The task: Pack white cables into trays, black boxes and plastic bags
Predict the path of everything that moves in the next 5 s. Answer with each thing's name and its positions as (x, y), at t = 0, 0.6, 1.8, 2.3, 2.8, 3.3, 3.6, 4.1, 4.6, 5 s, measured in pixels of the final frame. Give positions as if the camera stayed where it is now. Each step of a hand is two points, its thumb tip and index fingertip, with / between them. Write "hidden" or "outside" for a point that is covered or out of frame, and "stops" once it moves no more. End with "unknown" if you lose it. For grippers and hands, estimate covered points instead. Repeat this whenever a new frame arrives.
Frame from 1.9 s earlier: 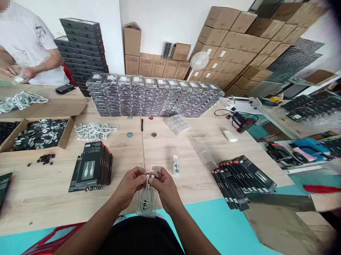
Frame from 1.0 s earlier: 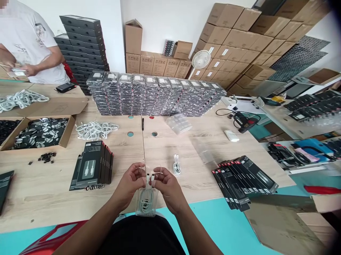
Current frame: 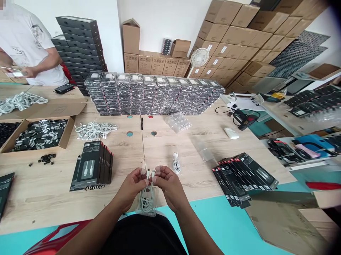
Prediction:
clear tray with white cable: (147, 191) (145, 194) (170, 171) (187, 164) (196, 164) (196, 164) (196, 167) (186, 166) (182, 167) (181, 167)
left hand: (151, 180)/(148, 176) (153, 176)/(148, 173) (172, 178)/(167, 167) (194, 173)/(186, 158) (206, 179)/(199, 170) (211, 179)/(200, 173) (207, 171)/(204, 167) (193, 164)/(186, 157) (188, 166)/(181, 160) (188, 168)/(181, 162)
right hand: (153, 178)/(156, 169) (154, 179)/(154, 169) (187, 156)/(183, 153) (205, 171)/(203, 164) (222, 172)/(214, 164) (218, 170)/(214, 165) (217, 172)/(213, 167) (194, 182)/(205, 167) (187, 184)/(189, 167) (185, 186)/(186, 168)

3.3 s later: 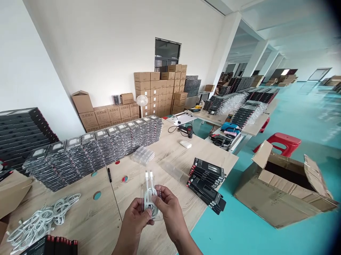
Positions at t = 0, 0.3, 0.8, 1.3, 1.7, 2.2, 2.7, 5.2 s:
clear tray with white cable: (150, 195) (151, 198) (147, 202) (146, 205) (146, 206) (141, 213) (143, 227) (141, 211)
left hand: (152, 206)/(149, 204) (147, 201)/(149, 197) (140, 199)/(136, 195) (138, 204)/(136, 200) (139, 206)/(137, 201) (132, 206)/(131, 204) (139, 218)/(133, 218) unknown
right hand: (153, 194)/(154, 190) (153, 197)/(154, 192) (150, 216)/(154, 195) (150, 223)/(147, 202) (150, 226)/(146, 205) (147, 219)/(149, 207) (148, 226)/(150, 233) (212, 204)/(212, 190)

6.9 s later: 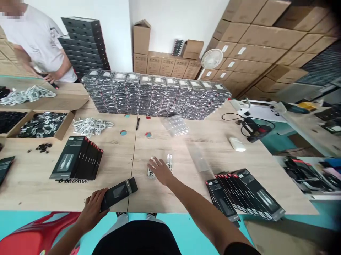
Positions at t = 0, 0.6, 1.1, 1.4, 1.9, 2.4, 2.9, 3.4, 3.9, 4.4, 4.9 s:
clear tray with white cable: (152, 169) (142, 176) hidden hidden hidden hidden hidden hidden hidden hidden hidden
black retail box with window: (116, 194) (117, 191) (141, 174) (143, 177) (146, 177) (144, 177) (145, 178) (144, 177) (144, 177) (145, 177) (171, 207)
left hand: (106, 205)/(108, 187) (126, 195)/(126, 178) (142, 181)/(137, 166) (145, 180)/(137, 169) (140, 175)/(138, 175) (139, 180)/(139, 175) (137, 178)/(142, 177) (139, 175)/(143, 171) (140, 176)/(143, 172) (145, 180)/(145, 168) (172, 212)/(173, 201)
right hand: (157, 172)/(150, 165) (151, 176)/(143, 165) (144, 179)/(142, 173) (151, 179)/(150, 171) (152, 182)/(149, 177) (154, 181)/(150, 175) (153, 178)/(147, 176) (149, 173)/(147, 171) (149, 177)/(147, 176) (157, 164)/(155, 163) (175, 181)/(179, 170)

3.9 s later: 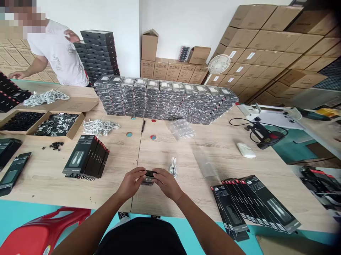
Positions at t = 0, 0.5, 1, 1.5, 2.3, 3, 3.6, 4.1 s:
black retail box with window: (149, 177) (149, 177) (174, 208) (256, 213) (281, 209) stops
black retail box with window: (229, 210) (229, 210) (229, 210) (229, 210) (227, 205) (195, 212) (165, 196) (139, 193)
left hand: (144, 176)/(147, 173) (149, 180)/(149, 168) (176, 213)/(177, 203) (186, 199)/(180, 203) (180, 214)/(180, 213) (182, 216)/(187, 197) (158, 204)/(164, 177) (137, 202)/(137, 185)
right hand: (153, 178)/(151, 176) (161, 165)/(159, 164) (179, 182)/(183, 172) (251, 223)/(258, 203) (229, 220)/(236, 205) (195, 194)/(193, 183) (175, 173)/(174, 170) (175, 165)/(168, 159)

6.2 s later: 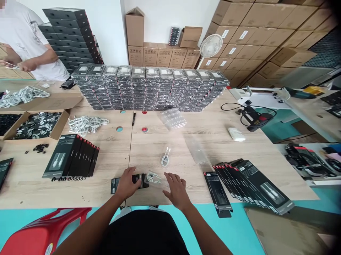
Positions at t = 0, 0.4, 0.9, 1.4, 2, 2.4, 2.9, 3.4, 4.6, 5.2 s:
black retail box with window: (129, 183) (130, 181) (149, 172) (149, 172) (145, 176) (146, 177) (146, 177) (155, 181) (200, 191) (198, 189)
black retail box with window: (217, 193) (217, 193) (217, 193) (217, 193) (217, 193) (217, 193) (217, 193) (217, 193) (217, 193) (158, 192)
left hand: (141, 179)/(139, 169) (135, 189)/(142, 172) (146, 180)/(147, 163) (140, 176)/(144, 171) (140, 179)/(143, 177) (139, 179)/(144, 175) (142, 179)/(145, 177) (147, 172)/(144, 163) (167, 209)/(171, 207) (164, 204)/(171, 180)
right hand: (166, 189)/(163, 173) (166, 187)/(159, 172) (153, 177)/(153, 169) (156, 175)/(152, 170) (150, 178)/(148, 177) (150, 179)/(148, 177) (151, 178)/(147, 177) (158, 197)/(161, 188) (205, 197)/(206, 191) (171, 202)/(167, 182)

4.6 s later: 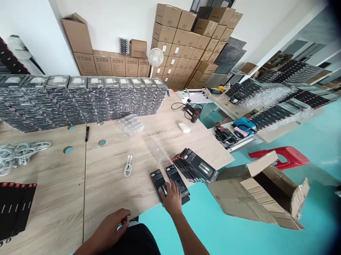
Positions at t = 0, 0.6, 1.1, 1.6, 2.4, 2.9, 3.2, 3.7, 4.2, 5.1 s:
clear tray with white cable: (128, 166) (128, 166) (125, 166) (101, 188) hidden hidden hidden hidden hidden hidden
black retail box with window: (177, 181) (122, 206) (79, 214) (89, 202) (104, 188) (102, 194) (103, 192) (103, 192) (96, 200) (97, 178)
left hand: (128, 222)/(133, 217) (123, 218)/(128, 189) (81, 219)/(78, 200) (87, 211)/(84, 191) (85, 204)/(90, 193) (86, 207)/(93, 199) (86, 202)/(93, 194) (87, 200)/(95, 193) (72, 191)/(98, 184) (70, 186)/(67, 161)
right hand: (165, 190)/(166, 183) (131, 212)/(125, 192) (128, 165)/(118, 160) (110, 190)/(98, 177) (102, 192)/(97, 189) (98, 199)/(95, 198) (98, 195)/(96, 194) (103, 194)/(98, 195) (97, 173)/(97, 166) (82, 194)/(80, 175)

